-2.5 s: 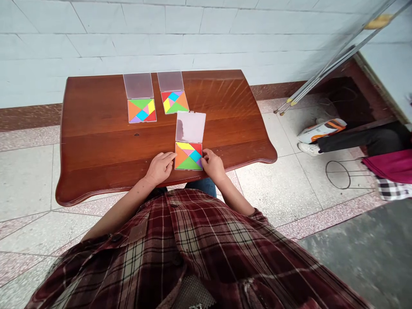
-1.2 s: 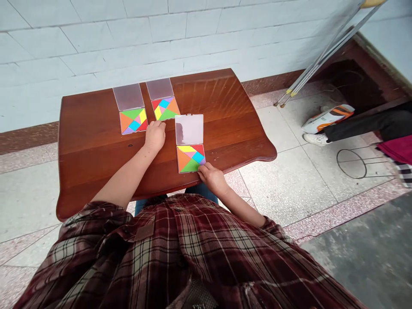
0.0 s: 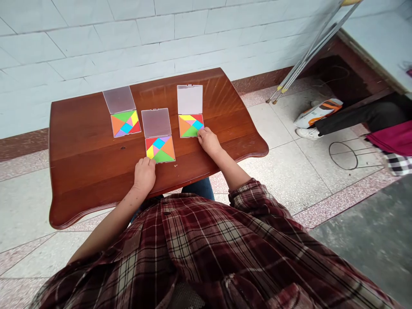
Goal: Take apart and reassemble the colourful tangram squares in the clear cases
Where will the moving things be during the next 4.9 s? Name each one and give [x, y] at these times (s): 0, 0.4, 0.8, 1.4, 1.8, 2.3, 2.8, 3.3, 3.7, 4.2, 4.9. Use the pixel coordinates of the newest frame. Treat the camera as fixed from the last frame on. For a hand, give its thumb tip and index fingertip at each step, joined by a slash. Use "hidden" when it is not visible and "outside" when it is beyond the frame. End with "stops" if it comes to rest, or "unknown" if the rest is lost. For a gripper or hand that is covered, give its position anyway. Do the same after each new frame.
clear case with complete tangram: [191, 112] [181, 116] stops
clear hinged tangram case: [158, 136] [157, 144] [157, 145] [156, 150] stops
small pink triangle: [156, 150] [156, 158] [158, 158] [162, 161] [161, 162] [160, 163] [190, 155] [187, 157] stops
blue square tile: [159, 143] [159, 151] [160, 151] [162, 153] [162, 153] [162, 153] [162, 153] [160, 154] [159, 151] [190, 150] [183, 153]
yellow parallelogram: [150, 153] [150, 161] [151, 161] [156, 166] stops
small purple triangle: [165, 139] [165, 146] stops
large orange triangle: [169, 149] [166, 158] [165, 159] [155, 163] stops
large green triangle: [162, 158] [160, 168] [159, 170] [147, 178] stops
medium red triangle: [149, 142] [149, 150] [150, 150] [151, 156] stops
left hand: [151, 165]/[154, 166] [153, 174]/[156, 175] [156, 175]/[159, 175] [163, 176]/[162, 172] [165, 176]/[160, 168] [166, 176]/[160, 167] [166, 176]/[159, 166] [165, 176]/[159, 166] [165, 176]/[160, 167] [164, 176]/[159, 167] [164, 174]/[157, 163]
right hand: [199, 136]/[197, 138] [194, 138]/[192, 140] [194, 137]/[191, 136] [166, 163]/[162, 160] [165, 164]/[164, 158] [162, 162]/[163, 162] [192, 149]/[194, 151] [165, 157]/[164, 150] [168, 148]/[166, 148] [198, 146]/[195, 144] [160, 163]/[160, 156]

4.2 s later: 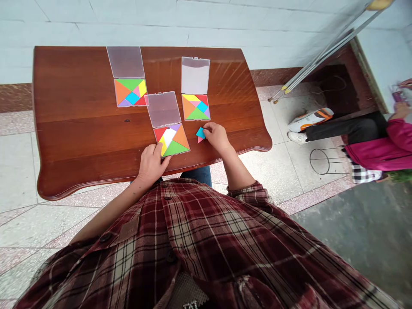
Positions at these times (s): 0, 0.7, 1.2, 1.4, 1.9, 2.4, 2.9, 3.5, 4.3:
yellow parallelogram: [163, 144] [162, 146] [175, 134] [202, 132] [209, 135] stops
small purple triangle: [176, 127] [176, 127] [176, 127] [176, 127] [176, 127] [176, 127] [174, 126] [193, 112] [214, 132]
right hand: [206, 131]/[203, 129] [164, 142]/[164, 136] [179, 135]/[178, 136] [203, 132]/[204, 133] [189, 133]/[189, 130] [173, 131]/[179, 123] [178, 126]/[177, 124] [195, 115]/[193, 119] [180, 130]/[176, 129]

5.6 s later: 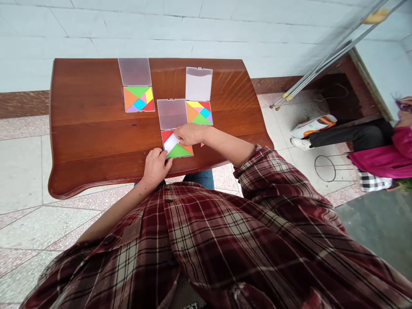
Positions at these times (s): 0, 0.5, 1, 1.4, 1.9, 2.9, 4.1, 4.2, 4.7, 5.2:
large orange triangle: [187, 146] [188, 144] [194, 133] [224, 131] [223, 132] stops
large green triangle: [178, 152] [178, 152] [178, 152] [178, 152] [178, 152] [176, 150] [225, 131] stops
right hand: [182, 142]/[180, 141] [189, 141]/[183, 144] [194, 133]/[195, 130] [227, 129]/[230, 130] [216, 129]/[213, 125] [177, 153]/[178, 139] [230, 128]/[230, 125] [221, 128]/[220, 125] [174, 136]/[172, 131] [168, 138]/[170, 126]

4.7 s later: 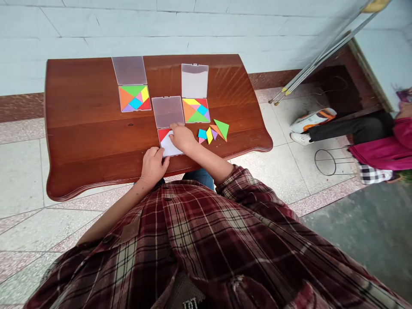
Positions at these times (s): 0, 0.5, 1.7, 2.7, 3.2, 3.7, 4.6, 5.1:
large green triangle: [223, 129] [223, 129] [223, 129] [223, 129] [222, 126] [223, 124] [166, 131] [167, 134]
medium red triangle: [162, 134] [162, 134] [169, 144] [167, 151] stops
right hand: [172, 135]/[170, 130] [166, 137]/[167, 125] [171, 142]/[176, 143] [170, 148]/[171, 150] [221, 128]/[227, 121] [224, 125]/[230, 123] [172, 132]/[171, 134] [172, 135]/[171, 135]

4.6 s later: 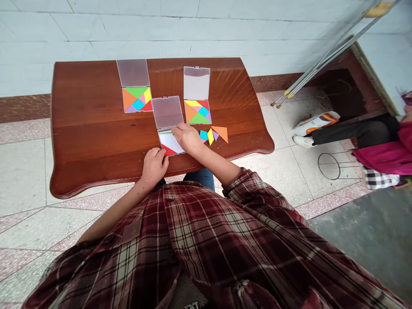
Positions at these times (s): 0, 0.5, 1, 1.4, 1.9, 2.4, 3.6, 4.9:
large orange triangle: [221, 132] [221, 132] [221, 132] [221, 132] [221, 132] [221, 132] [170, 132] [174, 130]
large green triangle: [167, 131] [169, 135] [168, 131] [164, 154] [169, 149] stops
right hand: [174, 133]/[172, 134] [174, 136]/[172, 136] [174, 134]/[170, 135] [168, 154]/[163, 155] [222, 133]/[229, 122] [222, 138]/[224, 128] [176, 132]/[175, 133] [191, 127]/[189, 125]

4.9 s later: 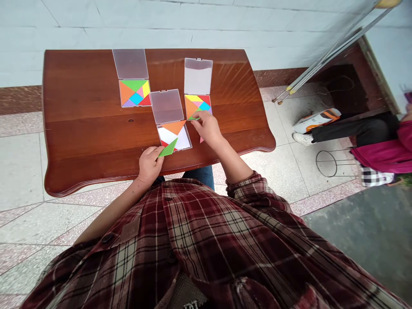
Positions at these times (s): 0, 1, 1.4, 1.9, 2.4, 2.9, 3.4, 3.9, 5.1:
large green triangle: [169, 149] [187, 139] [186, 135] [184, 136] [184, 135] [183, 134] [181, 132] [181, 135] [177, 132]
left hand: [161, 154]/[165, 149] [160, 153]/[163, 146] [160, 154]/[164, 148] [161, 153]/[165, 150] [161, 154]/[165, 152] [161, 154]/[165, 152] [161, 154]/[165, 152] [162, 154]/[166, 152] [161, 142]/[160, 135]
right hand: [191, 123]/[189, 121] [191, 143]/[196, 141] [191, 140]/[196, 137] [190, 145]/[190, 140] [187, 144]/[189, 141] [187, 142]/[187, 139] [177, 132]/[175, 127] [181, 132]/[179, 123] [171, 133]/[171, 124]

